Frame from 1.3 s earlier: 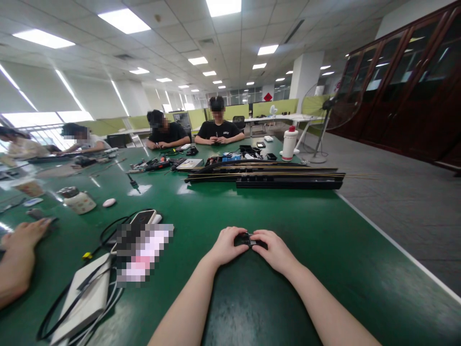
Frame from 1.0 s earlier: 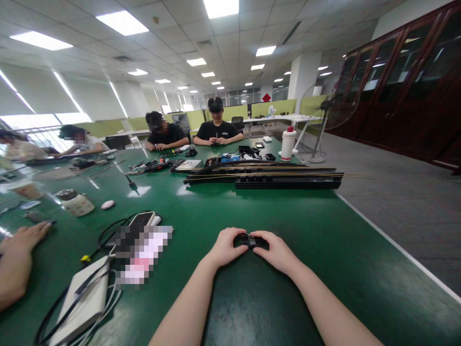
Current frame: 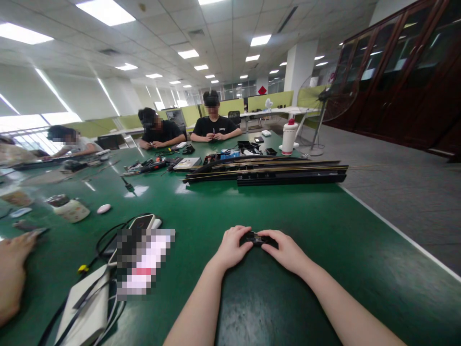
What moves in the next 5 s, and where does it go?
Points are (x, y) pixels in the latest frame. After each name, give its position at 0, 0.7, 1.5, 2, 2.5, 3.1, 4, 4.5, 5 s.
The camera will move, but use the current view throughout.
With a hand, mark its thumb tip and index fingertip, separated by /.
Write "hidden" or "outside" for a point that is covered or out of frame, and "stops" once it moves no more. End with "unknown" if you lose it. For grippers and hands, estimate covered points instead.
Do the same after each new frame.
tiny gray metal component: (258, 239) (258, 237) (257, 238) (257, 236) (256, 238) (258, 240) (266, 228) (275, 221) (280, 217)
right hand: (264, 246)/(257, 236) (264, 243)/(257, 234) (263, 245)/(256, 232) (258, 243)/(255, 233) (259, 243)/(255, 235) (260, 246)/(255, 239) (267, 232)/(267, 226) (278, 222)/(277, 217) (284, 219)/(282, 214)

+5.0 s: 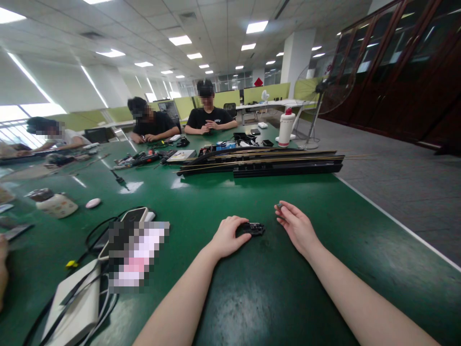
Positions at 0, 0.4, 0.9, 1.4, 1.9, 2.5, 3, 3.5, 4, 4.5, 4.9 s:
tiny gray metal component: (277, 206) (277, 206) (270, 211) (255, 232) (255, 232) (254, 232) (255, 231) (255, 231) (256, 228) (256, 228) (256, 232)
right hand: (281, 207)/(279, 203) (280, 208)/(278, 203) (272, 212)/(269, 208) (257, 234)/(251, 228) (257, 235)/(251, 229) (259, 231)/(253, 229) (260, 231)/(255, 228) (259, 231)/(254, 229) (261, 227)/(253, 227) (261, 228)/(254, 227) (258, 237)/(254, 230)

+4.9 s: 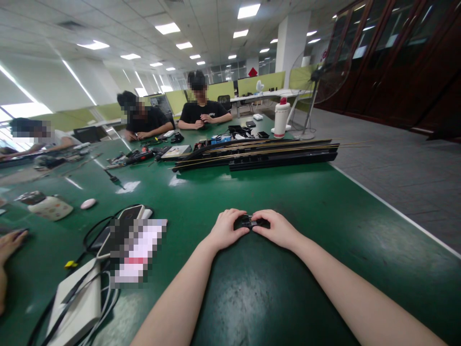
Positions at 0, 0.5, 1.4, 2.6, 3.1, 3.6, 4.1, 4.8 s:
tiny gray metal component: (253, 223) (253, 219) (264, 204) (270, 200) (268, 202) (255, 214) (252, 223) (251, 218)
right hand: (255, 228)/(251, 221) (255, 223)/(252, 217) (266, 206)/(265, 200) (272, 201)/(271, 196) (270, 202)/(269, 197) (257, 217)/(254, 209) (254, 228)/(248, 221) (257, 226)/(251, 213)

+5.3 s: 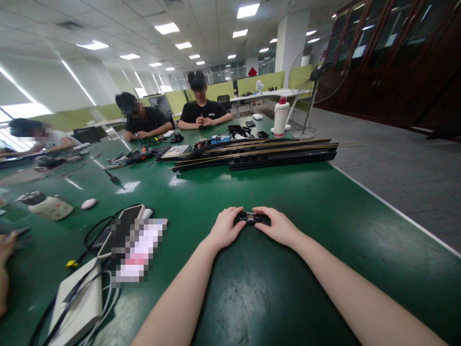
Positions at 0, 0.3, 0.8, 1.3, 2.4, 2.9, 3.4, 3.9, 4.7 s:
tiny gray metal component: (251, 216) (251, 217) (250, 217) (250, 217) (252, 222) (253, 218) (259, 207) (264, 202) (270, 199)
right hand: (257, 224)/(251, 210) (258, 224)/(252, 211) (267, 221)/(254, 208) (271, 214)/(260, 210) (254, 226)/(250, 221) (256, 221)/(253, 216) (259, 212)/(259, 206) (265, 205)/(266, 200) (272, 199)/(272, 196)

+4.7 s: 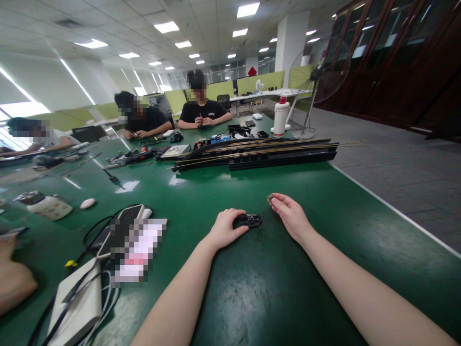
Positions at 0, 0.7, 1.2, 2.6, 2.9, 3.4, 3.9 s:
tiny gray metal component: (269, 199) (268, 199) (255, 212) (251, 221) (252, 222) (252, 219) (251, 218)
right hand: (272, 199)/(272, 195) (270, 200)/(270, 195) (258, 215)/(255, 207) (254, 225)/(248, 220) (253, 226)/(248, 220) (257, 228)/(251, 212) (265, 225)/(252, 209)

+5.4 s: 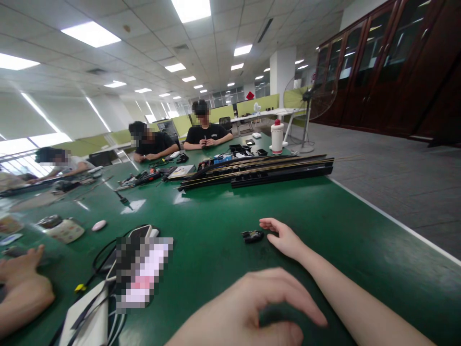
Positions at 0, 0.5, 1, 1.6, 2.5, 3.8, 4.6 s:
tiny gray metal component: (253, 235) (253, 235) (253, 235) (253, 235) (255, 243) (265, 219) (267, 218)
right hand: (271, 236)/(259, 223) (270, 236)/(259, 223) (269, 236)/(259, 223) (267, 236)/(255, 226) (257, 248)/(253, 242) (266, 222)/(265, 217) (268, 220)/(268, 214)

